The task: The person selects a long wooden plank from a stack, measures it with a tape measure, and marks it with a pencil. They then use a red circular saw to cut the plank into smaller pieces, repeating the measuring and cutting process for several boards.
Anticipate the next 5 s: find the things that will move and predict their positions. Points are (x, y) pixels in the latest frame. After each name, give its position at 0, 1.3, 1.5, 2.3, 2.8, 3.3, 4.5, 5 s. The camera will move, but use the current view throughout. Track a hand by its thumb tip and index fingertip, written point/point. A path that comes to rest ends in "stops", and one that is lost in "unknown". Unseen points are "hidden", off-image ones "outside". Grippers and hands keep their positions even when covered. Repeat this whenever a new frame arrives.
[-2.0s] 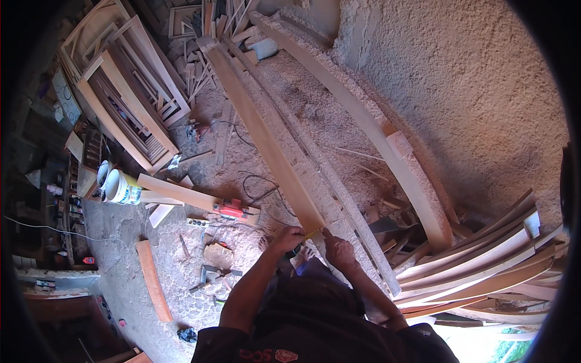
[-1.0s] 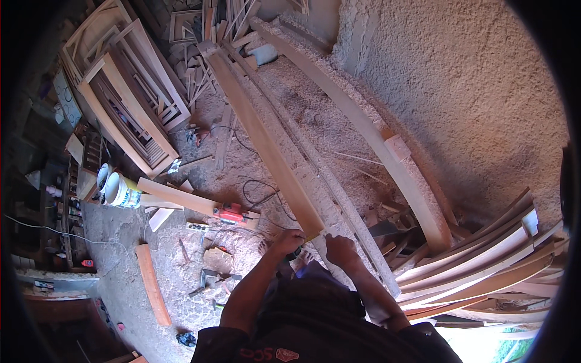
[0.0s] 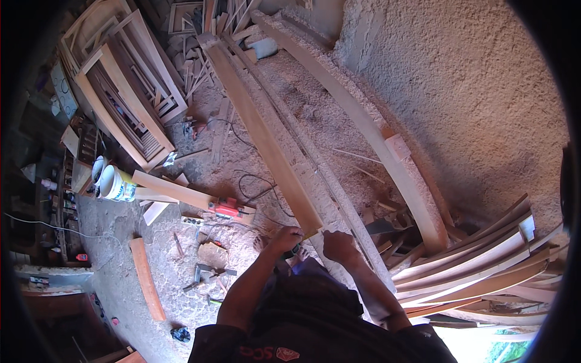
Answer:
black and green tape measure: (290, 251) (318, 246) (340, 243) (432, 205) stops
long tan wooden plank: (264, 143) (264, 143) (264, 143) (264, 143) (264, 143) (260, 135) (250, 126) (252, 130)
left hand: (299, 238)/(301, 238) (309, 226)/(314, 228) (306, 227)/(310, 229) (285, 235)/(287, 236) (290, 235)/(292, 236) (313, 211)/(282, 201) (300, 191)/(286, 186) (294, 203)/(291, 202)
right hand: (328, 245)/(329, 240) (311, 253)/(320, 242) (337, 246)/(343, 238) (437, 205)/(434, 208) (403, 215)/(407, 209) (339, 231)/(343, 221) (354, 276)/(355, 268) (357, 277)/(358, 268)

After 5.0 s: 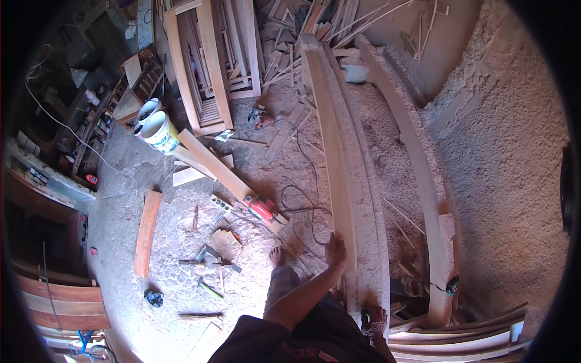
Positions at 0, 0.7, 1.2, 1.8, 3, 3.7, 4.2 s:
left hand: (340, 237)/(336, 233) (330, 224)/(332, 225) (231, 291)/(234, 293) (225, 256)/(225, 258) (313, 333)/(327, 329) (341, 356)/(364, 356) outside/(367, 349)
right hand: (363, 323)/(367, 316) (368, 308)/(372, 300) (366, 297)/(372, 290) (358, 307)/(371, 290) (270, 359)/(269, 355) outside outside

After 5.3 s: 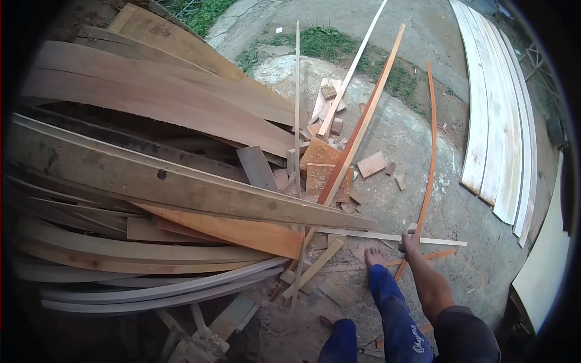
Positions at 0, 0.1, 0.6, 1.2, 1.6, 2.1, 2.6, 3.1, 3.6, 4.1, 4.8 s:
long tan wooden plank: outside outside outside outside outside outside outside outside outside (182, 362) (183, 359)
small wooden block: (411, 232) (405, 248) outside outside outside (165, 362) outside outside outside outside outside
left hand: outside/(183, 361) outside/(198, 359) outside outside outside outside outside outside stops
right hand: (397, 228)/(403, 225) (402, 257)/(411, 245) outside outside outside (167, 362)/(162, 359) outside outside outside outside outside

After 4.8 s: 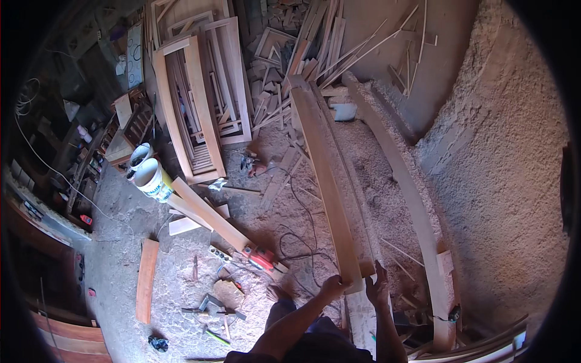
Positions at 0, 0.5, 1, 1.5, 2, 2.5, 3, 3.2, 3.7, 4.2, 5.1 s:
left hand: (353, 283)/(344, 284) (303, 271)/(300, 265) (221, 312)/(219, 314) (227, 272)/(229, 278) (224, 240)/(225, 247) (211, 238)/(211, 240) (228, 246)/(230, 243) (268, 267)/(272, 262) outside outside outside
right hand: (368, 276)/(378, 261) (342, 244)/(350, 229) (282, 233)/(282, 223) (253, 210)/(254, 210) (252, 204)/(253, 205) (266, 224)/(269, 223) (295, 316)/(300, 316) (297, 341)/(302, 339) outside outside outside

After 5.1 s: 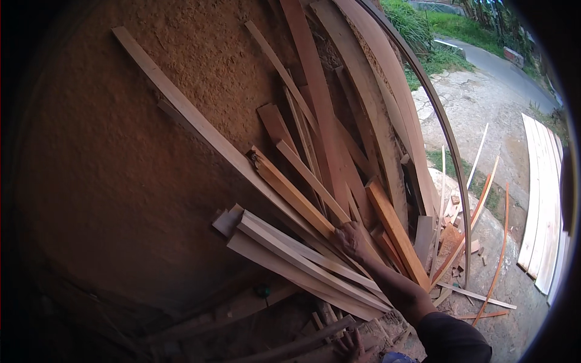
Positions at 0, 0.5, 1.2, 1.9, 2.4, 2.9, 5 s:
pale wooden plank: (329, 201) (363, 207) (167, 357) outside outside outside outside
left hand: (375, 341)/(354, 326) (380, 347)/(356, 330) (320, 340)/(317, 325) outside outside outside outside
right hand: (337, 235)/(342, 221) (376, 222)/(376, 208) outside/(168, 351) outside outside outside outside

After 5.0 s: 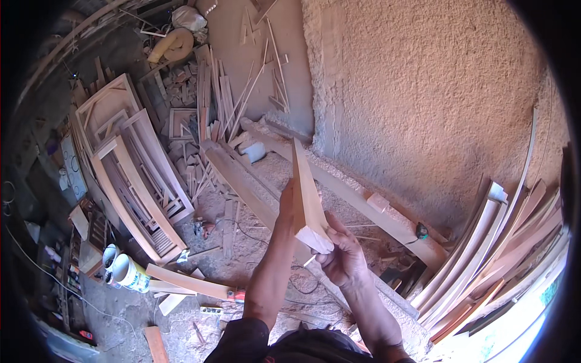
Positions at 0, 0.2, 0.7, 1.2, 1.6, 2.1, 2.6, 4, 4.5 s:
long tan wooden plank: (247, 189) (247, 189) (247, 189) (247, 189) (247, 189) (247, 189) (264, 208) (228, 181) (226, 183)
pale wooden plank: (308, 195) (309, 193) (320, 194) (322, 201) (325, 209) (334, 219) (330, 212) stops
left hand: (292, 179)/(306, 180) (297, 175)/(310, 179) (307, 176)/(317, 181) (315, 185)/(321, 187) (317, 190)/(325, 194) (326, 241)/(326, 244) (293, 245)/(292, 251) (222, 181)/(233, 178) (219, 180)/(235, 179)
right hand: (331, 231)/(321, 212) (337, 231)/(322, 212) (349, 235)/(332, 215) (356, 246)/(338, 225) (360, 254)/(344, 233) (359, 278)/(364, 261) (348, 294)/(368, 271) (350, 288)/(362, 271) (359, 286)/(365, 273)

